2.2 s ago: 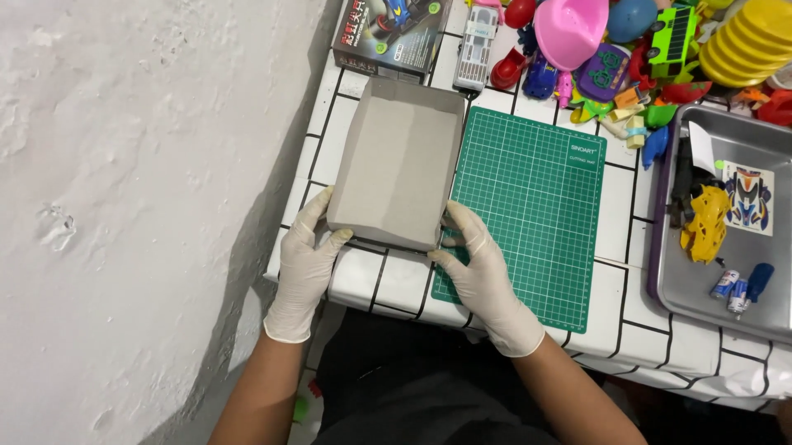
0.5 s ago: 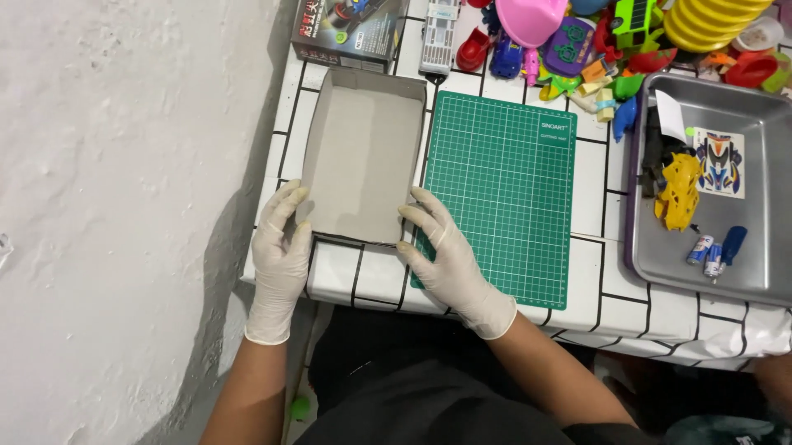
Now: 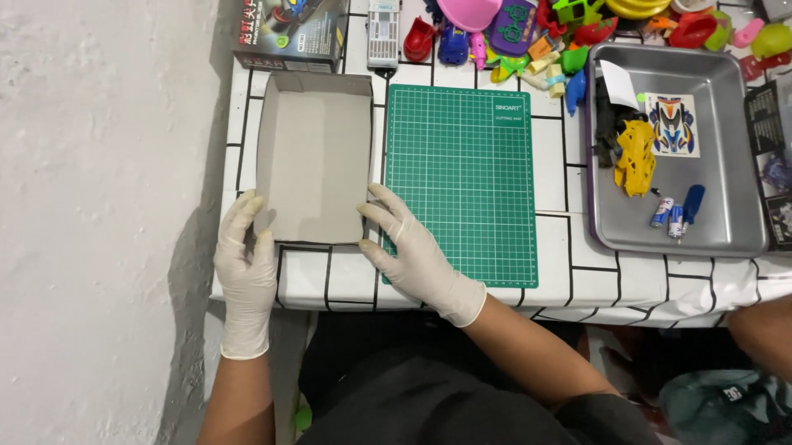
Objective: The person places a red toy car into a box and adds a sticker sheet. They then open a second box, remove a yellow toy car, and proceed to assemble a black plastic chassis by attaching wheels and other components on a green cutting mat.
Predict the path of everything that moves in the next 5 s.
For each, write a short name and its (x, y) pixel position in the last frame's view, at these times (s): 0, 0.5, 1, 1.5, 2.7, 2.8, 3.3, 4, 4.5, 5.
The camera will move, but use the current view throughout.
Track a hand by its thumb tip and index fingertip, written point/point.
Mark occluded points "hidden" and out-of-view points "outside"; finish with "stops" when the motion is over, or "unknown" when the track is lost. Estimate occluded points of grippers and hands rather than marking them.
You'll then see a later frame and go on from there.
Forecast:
black plastic chassis: (606, 124) (606, 124) (606, 124) (610, 110) (465, 190) (459, 186) (456, 184) (458, 178) (461, 175) (464, 174)
left hand: (271, 227)/(257, 201) (295, 212)/(288, 191) (421, 208)/(414, 171) (404, 207)/(395, 168) (464, 173)/(452, 127) (454, 169)/(438, 123) (451, 160)/(447, 126) (452, 155)/(451, 121) stops
right hand: (362, 243)/(359, 205) (479, 203)/(482, 185) (583, 158)/(601, 149) (620, 149)/(627, 149) (471, 142)/(462, 129) (474, 128)/(469, 113) (492, 145)/(480, 132) (483, 139)/(478, 131) stops

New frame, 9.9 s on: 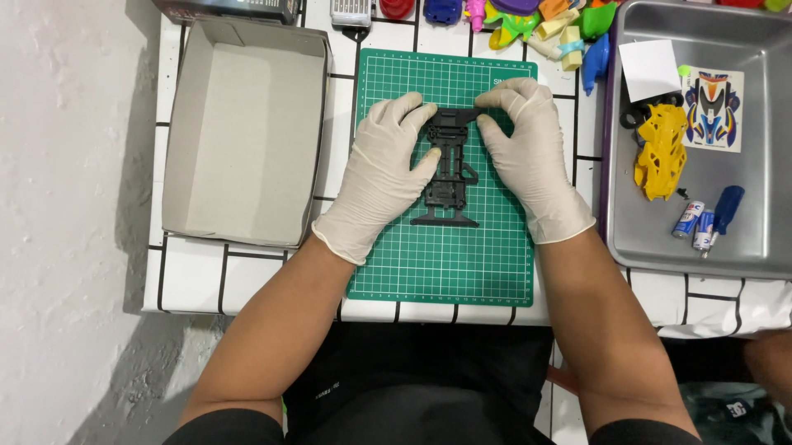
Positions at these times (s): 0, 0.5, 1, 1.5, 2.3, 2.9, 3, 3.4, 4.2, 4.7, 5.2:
white-backed sticker sheet: (650, 69) (650, 69) (650, 69) (650, 69) (757, 60) (699, 98) (689, 90) hidden hidden (714, 145) (714, 145)
black toy tire: hidden hidden hidden hidden (628, 118) (628, 118) (628, 118) (628, 118) hidden hidden (693, 54)
left hand: (436, 149)/(433, 105) (435, 150)/(432, 105) (436, 150)/(433, 97) (444, 144)/(427, 92) (434, 135)/(429, 93) (437, 135)/(436, 106) (436, 135)/(438, 111) (512, 147)/(514, 148) (625, 55)/(637, 65) (621, 51)/(636, 55) (627, 40)/(667, 12)
right hand: (483, 116)/(476, 102) (482, 119)/(489, 80) (478, 123)/(480, 107) (563, 96)/(571, 60) outside (737, 110)/(721, 101) (707, 109)/(690, 106) (697, 99)/(671, 100) (697, 104)/(674, 104) (693, 103)/(668, 105) (702, 59)/(698, 42)

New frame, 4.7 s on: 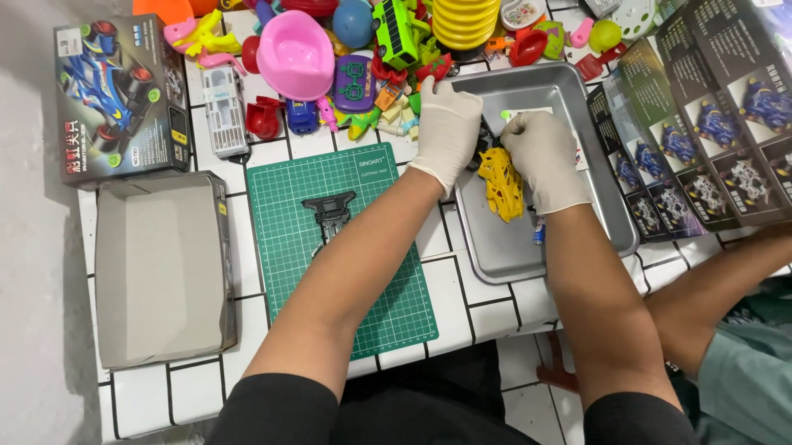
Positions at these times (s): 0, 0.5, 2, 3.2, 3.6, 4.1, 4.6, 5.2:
black toy tire: hidden (461, 127) (297, 236) (338, 197) (339, 197) (339, 199) (370, 169) (372, 169)
black toy wheel rim: hidden (431, 120) (310, 228) (342, 193) (344, 195) (344, 197) (373, 167) (374, 168)
left hand: (450, 112)/(462, 113) (411, 130)/(426, 109) (270, 258)/(262, 229) (323, 202)/(320, 189) (322, 202)/(320, 189) (319, 204)/(314, 199) (302, 202)/(296, 192) (313, 203)/(307, 195)
right hand: (515, 137)/(500, 142) (467, 130)/(460, 119) (287, 251)/(289, 222) (335, 203)/(334, 190) (336, 203)/(335, 192) (340, 199)/(339, 197) (362, 183)/(363, 174) (366, 182)/(359, 171)

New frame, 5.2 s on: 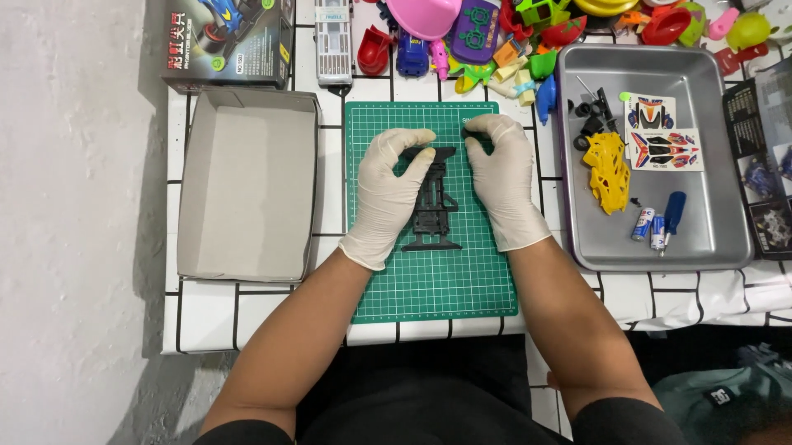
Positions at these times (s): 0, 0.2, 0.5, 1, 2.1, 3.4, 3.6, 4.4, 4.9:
left hand: (433, 146)/(430, 135) (434, 147)/(430, 135) (434, 148)/(432, 135) (532, 144)/(538, 138) (564, 93)/(568, 96) (431, 139)/(432, 116) (434, 142)/(435, 121) (448, 149)/(433, 116) (451, 155)/(442, 131)
right hand: (468, 141)/(467, 127) (468, 140)/(466, 126) (467, 140)/(465, 124) (586, 122)/(581, 112) (605, 125)/(595, 129) (444, 146)/(452, 119) (446, 149)/(453, 124) (442, 155)/(453, 122) (445, 158)/(451, 125)

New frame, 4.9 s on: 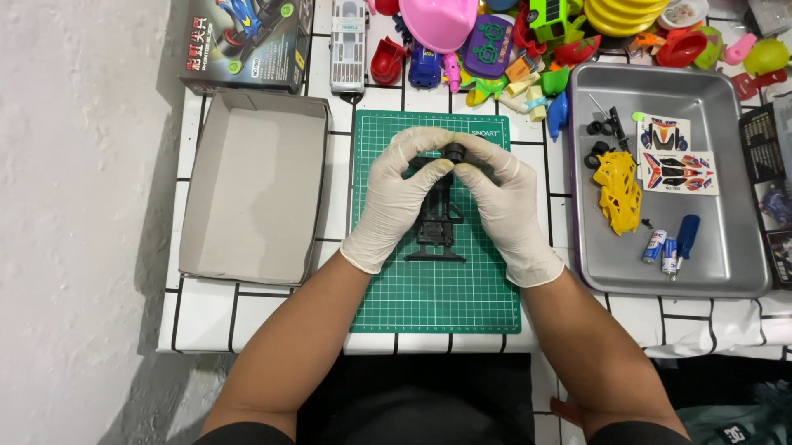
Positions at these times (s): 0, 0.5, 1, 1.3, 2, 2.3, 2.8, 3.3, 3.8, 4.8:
black toy wheel: (454, 152) (456, 155) (454, 154) (447, 146) (480, 136) (487, 123) (477, 129) stops
left hand: (458, 163)/(451, 138) (457, 161)/(449, 146) (457, 159)/(449, 148) (450, 148)/(443, 131) (449, 148)/(443, 126) (421, 137)/(425, 117) (414, 135)/(420, 116) (415, 135)/(423, 120) (415, 135)/(426, 121) (432, 148)/(438, 127)
right hand: (453, 166)/(461, 133) (456, 166)/(461, 139) (456, 164)/(460, 139) (452, 162)/(466, 128) (471, 146)/(484, 122) (487, 131)/(493, 112) (488, 131)/(483, 118) (491, 142)/(480, 126) (473, 154)/(473, 120) (479, 137)/(489, 109)

